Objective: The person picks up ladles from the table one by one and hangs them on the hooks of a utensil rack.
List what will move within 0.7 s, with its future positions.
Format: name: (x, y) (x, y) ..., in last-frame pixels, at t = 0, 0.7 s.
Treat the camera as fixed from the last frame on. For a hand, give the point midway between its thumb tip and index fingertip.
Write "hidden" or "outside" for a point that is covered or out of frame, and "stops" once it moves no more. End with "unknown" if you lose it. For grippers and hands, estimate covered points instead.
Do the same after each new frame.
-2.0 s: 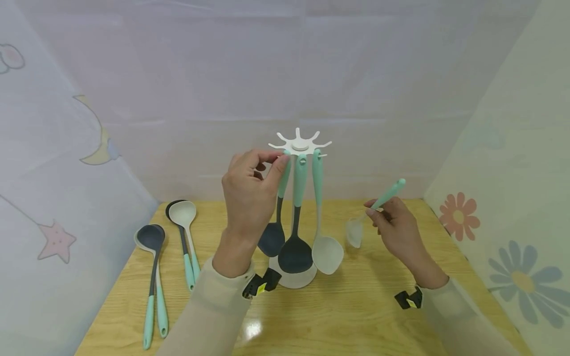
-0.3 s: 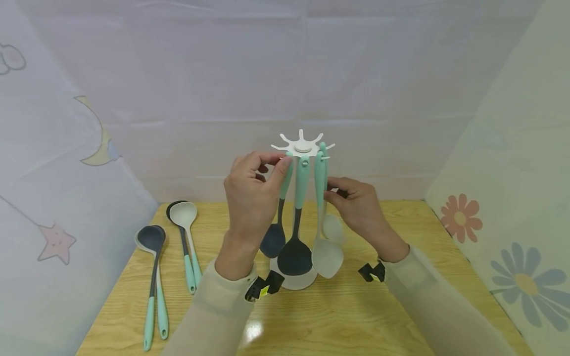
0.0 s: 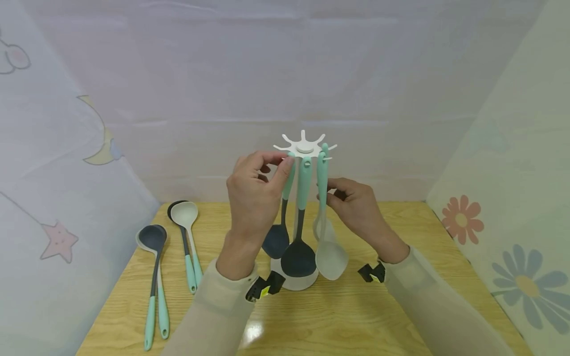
left hand: (296, 158) (289, 170)
right hand: (327, 192) (343, 148)

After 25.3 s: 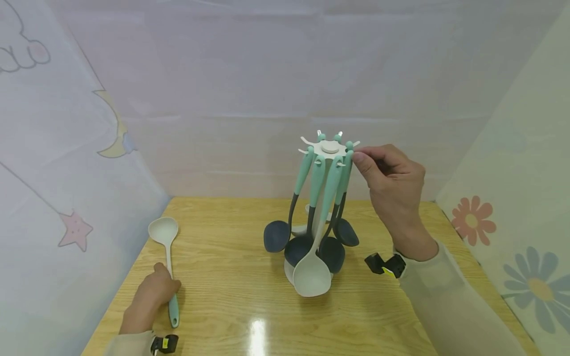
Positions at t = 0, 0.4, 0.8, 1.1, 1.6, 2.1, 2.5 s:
white ladle with mint handle: (169, 266) (173, 265) (184, 260) (191, 251) (215, 241) (232, 215) hidden
left hand: (170, 279) (184, 275) (200, 263) (208, 253) (223, 233) (241, 206) unknown

